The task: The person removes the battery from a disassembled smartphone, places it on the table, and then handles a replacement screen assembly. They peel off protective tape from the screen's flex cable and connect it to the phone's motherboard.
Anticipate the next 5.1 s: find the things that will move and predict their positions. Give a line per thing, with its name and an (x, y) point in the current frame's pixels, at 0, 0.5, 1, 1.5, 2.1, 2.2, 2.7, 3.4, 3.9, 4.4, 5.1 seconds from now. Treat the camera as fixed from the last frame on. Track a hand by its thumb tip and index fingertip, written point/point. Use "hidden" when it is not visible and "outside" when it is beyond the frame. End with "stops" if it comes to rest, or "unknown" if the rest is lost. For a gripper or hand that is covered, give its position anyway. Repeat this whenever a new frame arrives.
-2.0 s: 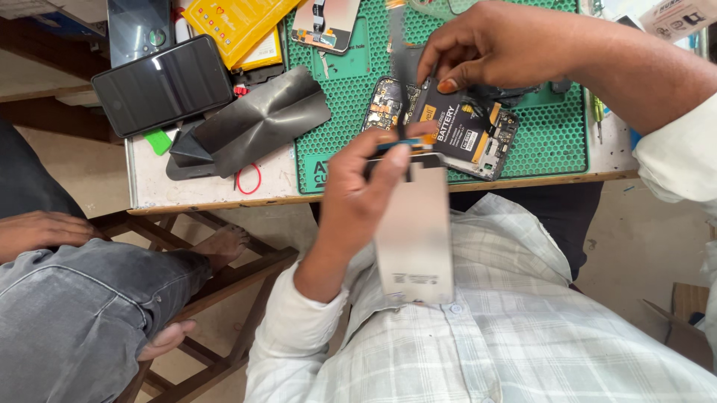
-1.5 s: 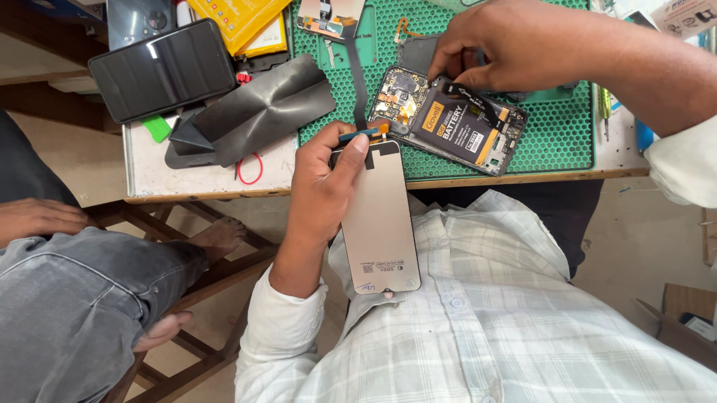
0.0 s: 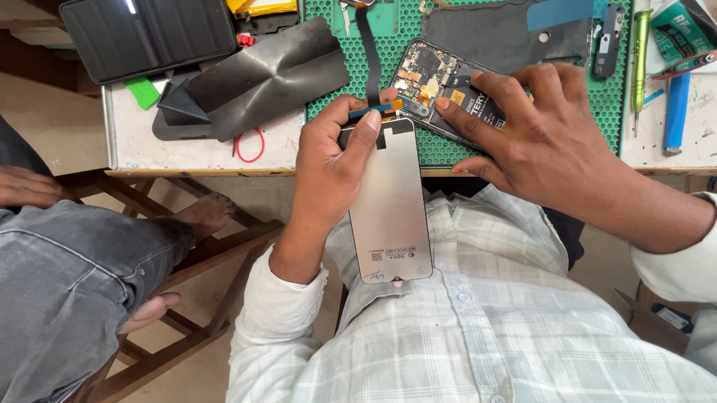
replacement phone screen with flex cable: (389, 201) (390, 202) (392, 203) (392, 203) (392, 202) (393, 202) (397, 203) (444, 230) (444, 233) (442, 235) (443, 239)
small blue protective tape strip: (370, 111) (374, 111) (377, 113) (379, 113) (379, 111) (379, 110) (377, 112) (410, 128) (438, 141) (438, 145) (451, 153)
left hand: (377, 114)/(383, 123) (381, 115)/(389, 118) (385, 116)/(389, 123) (387, 116)/(391, 121) (385, 116)/(385, 123) (384, 115)/(385, 121) (387, 116)/(394, 120) (451, 150)/(445, 150) (449, 144)/(453, 139) (447, 149)/(457, 134) (448, 157)/(456, 139)
right hand: (456, 170)/(447, 110) (464, 174)/(478, 87) (453, 158)/(456, 79) (454, 149)/(453, 77) (449, 142)/(455, 72) (448, 141)/(455, 73) (509, 100)/(527, 48) (484, 154)/(506, 129) (476, 147)/(481, 136) (472, 149)/(474, 140) (469, 155)/(478, 146)

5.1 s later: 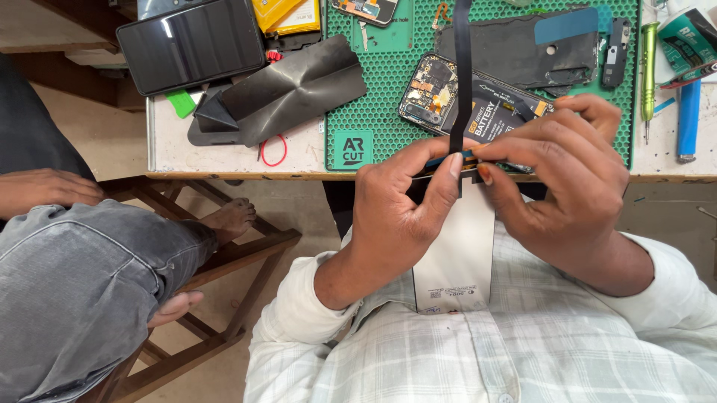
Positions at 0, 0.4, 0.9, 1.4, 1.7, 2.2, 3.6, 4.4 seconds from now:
replacement phone screen with flex cable: (454, 240) (456, 240) (462, 242) (464, 235) (459, 234) (442, 188) (536, 131) (464, 24)
small blue protective tape strip: (462, 158) (458, 159) (461, 163) (576, 212) (685, 259) (563, 49) stops
left hand: (458, 162)/(467, 144) (461, 161)/(469, 143) (468, 175)/(481, 146) (473, 183)/(490, 135) (459, 187)/(478, 145) (394, 148)/(380, 102) unknown
right hand: (479, 159)/(487, 151) (480, 162)/(492, 150) (489, 163)/(502, 159) (494, 209)/(521, 191) (625, 232)/(644, 214) (632, 88)/(641, 57) (599, 101)/(576, 74) (559, 110)/(544, 92)

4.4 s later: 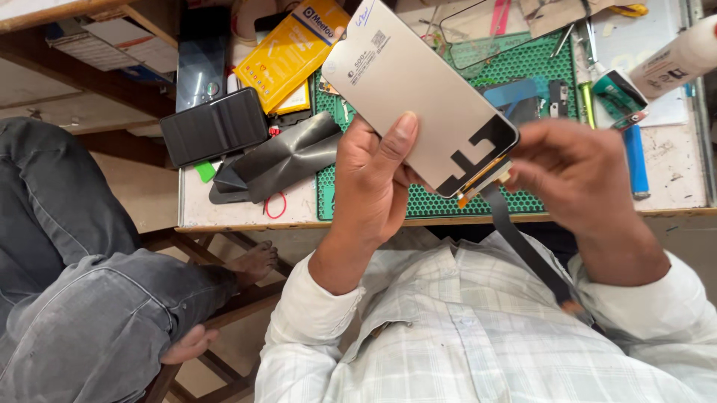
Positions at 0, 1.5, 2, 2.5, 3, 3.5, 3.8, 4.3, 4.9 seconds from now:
replacement phone screen with flex cable: (417, 98) (438, 110) (443, 124) (442, 129) (435, 129) (428, 134) (426, 140) (407, 162) (428, 125)
left hand: (406, 124)/(418, 112) (459, 192)/(447, 175) (475, 183)/(459, 171) (472, 186)/(455, 167) (463, 182)/(445, 162) (456, 180)/(437, 158) (452, 190)/(433, 167) (423, 194)/(400, 158) (443, 153)/(394, 75)
right hand: (508, 161)/(500, 145) (513, 188)/(506, 177) (517, 205)/(511, 187) (518, 206)/(512, 187) (488, 234)/(503, 177) (481, 253)/(499, 177) (487, 221)/(497, 192) (451, 228)/(463, 221) (421, 249)/(431, 222)

